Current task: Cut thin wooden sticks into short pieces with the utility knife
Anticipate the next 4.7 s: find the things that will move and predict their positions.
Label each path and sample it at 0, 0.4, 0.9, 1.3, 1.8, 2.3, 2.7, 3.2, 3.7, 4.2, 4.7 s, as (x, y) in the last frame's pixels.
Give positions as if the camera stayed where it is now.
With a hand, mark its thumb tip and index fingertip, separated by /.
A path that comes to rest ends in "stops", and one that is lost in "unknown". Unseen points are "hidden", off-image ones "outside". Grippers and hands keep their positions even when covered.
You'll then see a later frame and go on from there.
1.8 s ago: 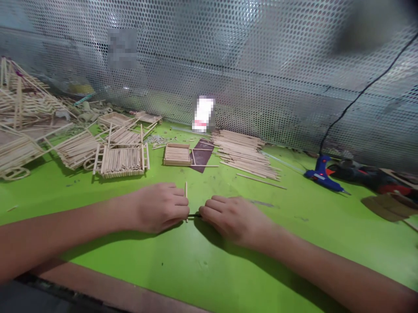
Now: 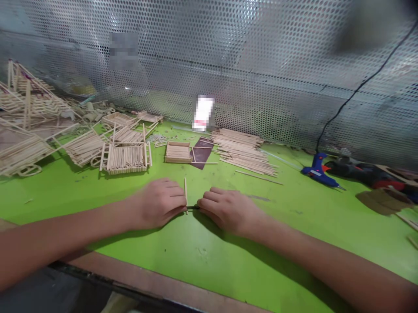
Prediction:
red utility knife: (194, 207) (184, 207) (183, 207) (184, 208) (191, 208) (185, 209) (175, 208) (244, 186) (235, 173) (249, 176) (249, 176)
thin wooden stick: (185, 196) (177, 196) (179, 196) (180, 192) (181, 194) (172, 197) (172, 197) (207, 202) (194, 191) (208, 191) (204, 198)
left hand: (188, 206)/(182, 209) (176, 205)/(168, 210) (182, 217)/(187, 199) (185, 211)/(186, 201) (181, 212)/(184, 199) (173, 208)/(170, 209) (154, 196)/(160, 198) (200, 196)/(204, 201) (192, 189)/(200, 191) (200, 194)/(204, 191) (196, 203)/(204, 196)
right hand: (202, 209)/(203, 210) (192, 210)/(192, 210) (188, 211)/(188, 209) (188, 211)/(190, 209) (199, 209)/(199, 210) (190, 210)/(192, 210) (179, 210)/(182, 209) (241, 175)/(233, 183) (228, 173)/(225, 169) (212, 193)/(211, 198) (206, 197)/(212, 202)

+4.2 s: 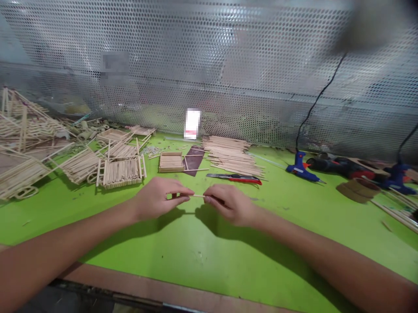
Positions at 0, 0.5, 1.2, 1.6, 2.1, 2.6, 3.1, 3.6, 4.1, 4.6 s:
left hand: (191, 199)/(196, 196) (190, 208)/(197, 202) (191, 203)/(196, 206) (191, 202)/(197, 204) (190, 201)/(191, 202) (184, 200)/(184, 198) (182, 197)/(183, 198) (139, 149)/(139, 152) (137, 152)/(136, 156) (140, 154)/(141, 159)

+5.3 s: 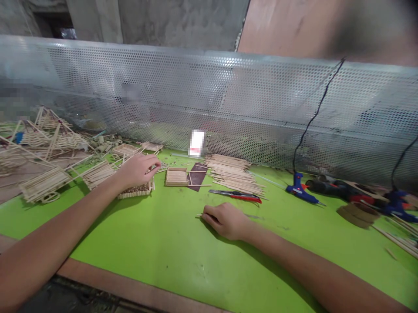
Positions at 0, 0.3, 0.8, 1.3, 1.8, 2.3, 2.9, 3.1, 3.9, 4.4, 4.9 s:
small stick cart with two long handles: (177, 177) (177, 177) (177, 177) (177, 177) (177, 177) (177, 177) (177, 178) (176, 178) (182, 185) (185, 188) (184, 189)
slatted stick tray with side rails: (135, 188) (135, 188) (135, 188) (135, 188) (135, 188) (135, 193) (129, 178) (129, 177) (131, 178) stops
left hand: (158, 168)/(160, 168) (158, 173)/(161, 175) (161, 175)/(162, 178) (158, 175)/(164, 179) (159, 177)/(163, 181) (162, 176)/(167, 177) (164, 180)/(171, 178) (164, 178)/(169, 178) (172, 187)/(172, 189) (176, 193)/(176, 195) (176, 194)/(175, 197)
right hand: (202, 215)/(210, 221) (202, 216)/(210, 221) (202, 216)/(210, 221) (202, 215)/(210, 221) (202, 215)/(209, 220) (203, 215)/(199, 214) stops

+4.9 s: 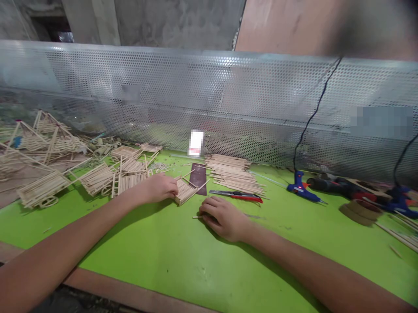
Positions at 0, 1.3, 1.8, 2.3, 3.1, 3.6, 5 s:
small stick cart with two long handles: (184, 190) (182, 189) (180, 188) (178, 184) stops
left hand: (176, 196)/(175, 198) (181, 201)/(176, 203) (177, 200)/(169, 201) (173, 191)/(167, 194) (166, 197)/(164, 196) (166, 192)/(164, 193) (166, 192)/(165, 193)

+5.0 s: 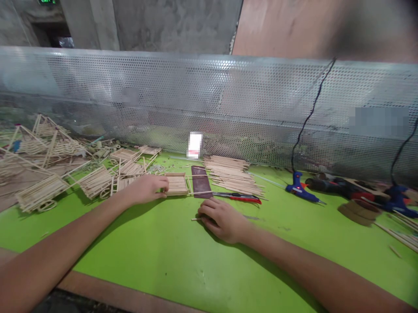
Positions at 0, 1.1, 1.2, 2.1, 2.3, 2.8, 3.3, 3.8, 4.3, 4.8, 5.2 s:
red utility knife: (237, 197) (237, 197) (237, 197) (237, 197) (237, 197) (237, 197) (227, 194) (229, 191) (231, 191) (221, 195) (223, 237)
thin wooden stick: (197, 219) (197, 219) (197, 219) (197, 218) (197, 217) (206, 235) (204, 229) stops
left hand: (165, 195)/(164, 196) (167, 196)/(165, 196) (166, 197)/(164, 197) (171, 192)/(171, 193) (171, 193)/(171, 194) (167, 194)/(170, 195) (169, 196)/(173, 198) (170, 197)/(173, 199) (170, 197)/(172, 199) (176, 205)/(180, 206) (203, 246)/(189, 240)
right hand: (201, 220)/(198, 217) (201, 219)/(197, 217) (201, 219)/(198, 217) (201, 217)/(199, 217) (202, 217)/(198, 217) (202, 229)/(198, 232) (224, 194)/(223, 191) (228, 190)/(227, 186) (232, 193)/(232, 191) (225, 198)/(227, 201) (237, 240)/(228, 242)

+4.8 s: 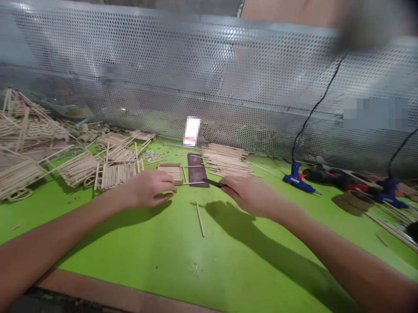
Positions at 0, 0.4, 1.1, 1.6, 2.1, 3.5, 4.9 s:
red utility knife: (219, 184) (219, 227) (212, 230) (211, 231) (211, 230) (204, 229) (202, 227)
left hand: (170, 194)/(174, 195) (198, 237)/(183, 230) (195, 238)/(192, 227) (194, 240)/(207, 224) (199, 235)/(193, 231) (190, 232)/(195, 221) (192, 228)/(184, 230)
right hand: (223, 187)/(224, 190) (233, 229)/(223, 231) (225, 233)/(218, 233) (224, 233)/(218, 235) (225, 235)/(219, 237) (219, 234)/(214, 239) (218, 232)/(213, 237)

